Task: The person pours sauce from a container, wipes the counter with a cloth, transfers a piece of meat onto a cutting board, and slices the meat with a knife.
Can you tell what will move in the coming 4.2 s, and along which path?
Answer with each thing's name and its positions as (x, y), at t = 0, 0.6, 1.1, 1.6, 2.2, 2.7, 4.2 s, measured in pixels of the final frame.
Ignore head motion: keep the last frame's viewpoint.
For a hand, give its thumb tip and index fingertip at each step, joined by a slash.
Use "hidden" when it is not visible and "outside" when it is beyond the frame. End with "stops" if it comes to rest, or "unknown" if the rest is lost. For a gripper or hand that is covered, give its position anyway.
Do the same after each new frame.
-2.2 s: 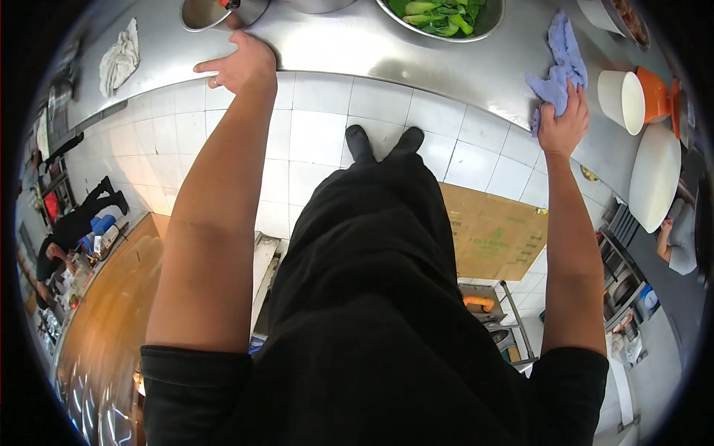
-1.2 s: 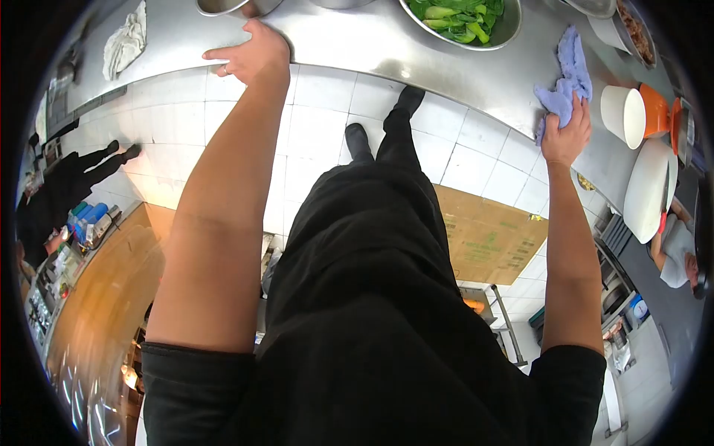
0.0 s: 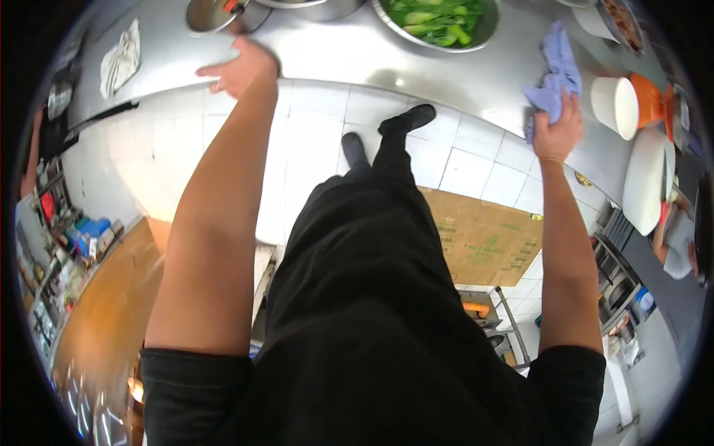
left hand: (237, 40)/(196, 78) (239, 33)/(198, 73) (234, 37)/(195, 73) (231, 40)/(190, 73) (231, 45)/(187, 76) (227, 44)/(183, 77) (412, 179)/(399, 173)
right hand: (541, 106)/(563, 83) (555, 118)/(580, 95) (554, 117)/(580, 96) (553, 117)/(579, 96) (549, 116)/(573, 91) (548, 114)/(572, 91) (496, 293)/(492, 293)

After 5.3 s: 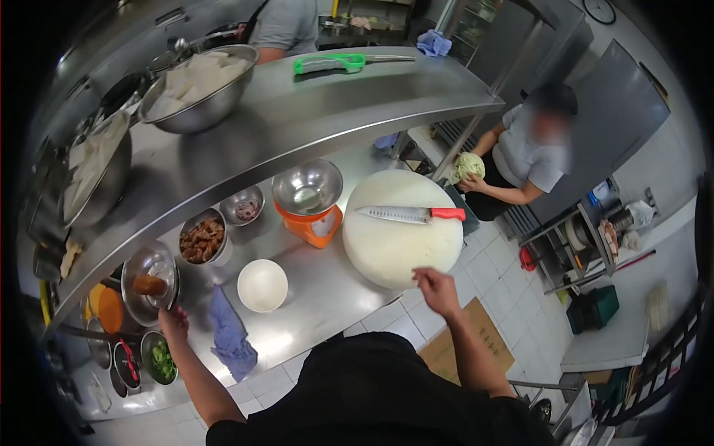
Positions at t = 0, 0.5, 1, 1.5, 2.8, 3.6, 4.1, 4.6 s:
perforated steel colander: (150, 283) (142, 290) (287, 289) (406, 233) (432, 169) (144, 287) (176, 269) (176, 269)
red-handled chef's knife: (411, 214) (405, 212) (422, 215) (451, 238) (443, 237) (436, 221) (454, 239) (451, 248)
browned piece of meat: (150, 285) (140, 287) (262, 280) (410, 235) (400, 228) stops
left hand: (162, 296)/(173, 301) (157, 317)/(166, 317) (279, 345)/(290, 349) (376, 273)/(373, 292) (381, 209)/(373, 215) (160, 306)/(166, 303) (297, 253)/(296, 249) (406, 244)/(386, 201)
right hand: (419, 275)/(415, 269) (437, 224)/(432, 204) (457, 229)/(456, 220) (490, 246)/(478, 233) (482, 253)/(470, 235) (460, 249)/(453, 239) (466, 266)/(466, 256) (468, 273)/(466, 262)

